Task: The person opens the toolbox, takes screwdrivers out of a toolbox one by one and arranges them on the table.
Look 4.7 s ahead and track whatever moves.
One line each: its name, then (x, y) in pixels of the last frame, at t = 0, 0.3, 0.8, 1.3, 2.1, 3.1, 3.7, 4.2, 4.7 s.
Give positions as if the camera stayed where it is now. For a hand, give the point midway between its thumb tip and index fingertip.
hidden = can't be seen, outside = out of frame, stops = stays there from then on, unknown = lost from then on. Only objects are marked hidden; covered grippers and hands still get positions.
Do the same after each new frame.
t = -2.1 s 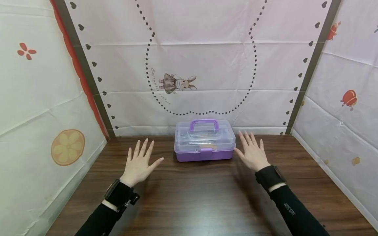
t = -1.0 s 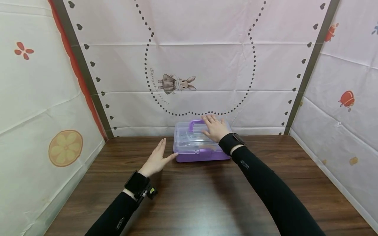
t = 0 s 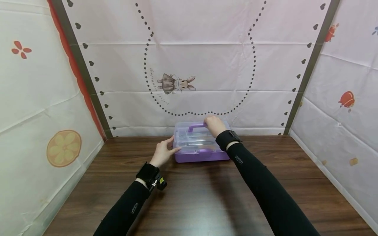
purple toolbox with clear lid: (203, 142) (202, 143) (202, 149) (203, 156) (202, 165) stops
left hand: (170, 141) (170, 141) (168, 147) (166, 154) (163, 165) (163, 166) (191, 182) (203, 185) (202, 185)
right hand: (197, 126) (197, 127) (197, 132) (196, 138) (198, 148) stops

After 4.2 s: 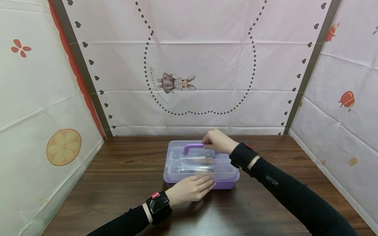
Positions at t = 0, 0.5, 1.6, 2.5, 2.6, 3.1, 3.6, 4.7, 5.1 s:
left hand: (202, 184) (202, 185) (201, 185) (202, 190) (202, 191) (195, 199) (194, 206) (172, 165) (163, 162)
right hand: (195, 146) (195, 146) (195, 147) (195, 147) (195, 147) (195, 147) (195, 147) (199, 147) (210, 146)

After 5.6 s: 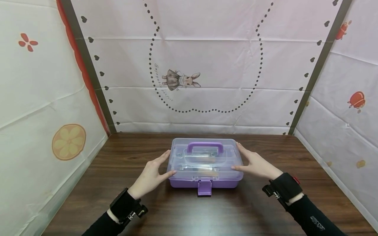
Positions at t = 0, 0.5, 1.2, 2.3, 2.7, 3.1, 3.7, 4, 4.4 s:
purple toolbox with clear lid: (205, 163) (205, 163) (202, 161) (200, 159) (200, 159) (198, 159) (194, 157) stops
left hand: (166, 160) (165, 160) (158, 147) (160, 144) (160, 144) (158, 145) (154, 149) (154, 148) (157, 148)
right hand: (226, 154) (228, 158) (224, 150) (227, 153) (230, 151) (227, 147) (221, 140) unknown

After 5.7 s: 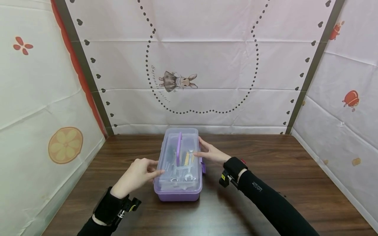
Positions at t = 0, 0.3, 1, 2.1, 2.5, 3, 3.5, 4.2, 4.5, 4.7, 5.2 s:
purple toolbox with clear lid: (179, 165) (179, 165) (179, 165) (179, 165) (177, 164) (176, 164) (174, 164) (169, 165) (166, 164) (162, 165) (158, 165)
left hand: (156, 166) (154, 166) (168, 147) (171, 146) (160, 140) (152, 140) (150, 140) (128, 141) (122, 144) (114, 149) (103, 150)

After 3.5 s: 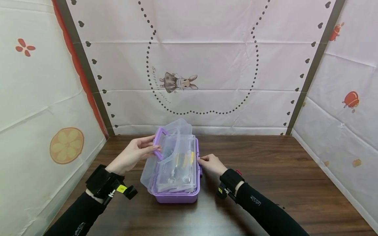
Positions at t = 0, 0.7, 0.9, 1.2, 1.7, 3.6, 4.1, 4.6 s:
purple toolbox with clear lid: (174, 165) (170, 165) (167, 165) (163, 166) (159, 166) (155, 168) stops
left hand: (150, 140) (128, 141) (122, 144) (114, 149) (104, 150) unknown

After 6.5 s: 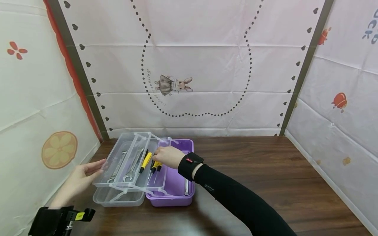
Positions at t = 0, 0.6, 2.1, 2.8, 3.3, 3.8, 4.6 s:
yellow-handled screwdriver: (159, 167) (158, 167) (173, 150) (200, 149) (214, 161) (214, 170) (214, 172)
right hand: (151, 159) (150, 162) (170, 150) (192, 150) (206, 160) (207, 168) (205, 171)

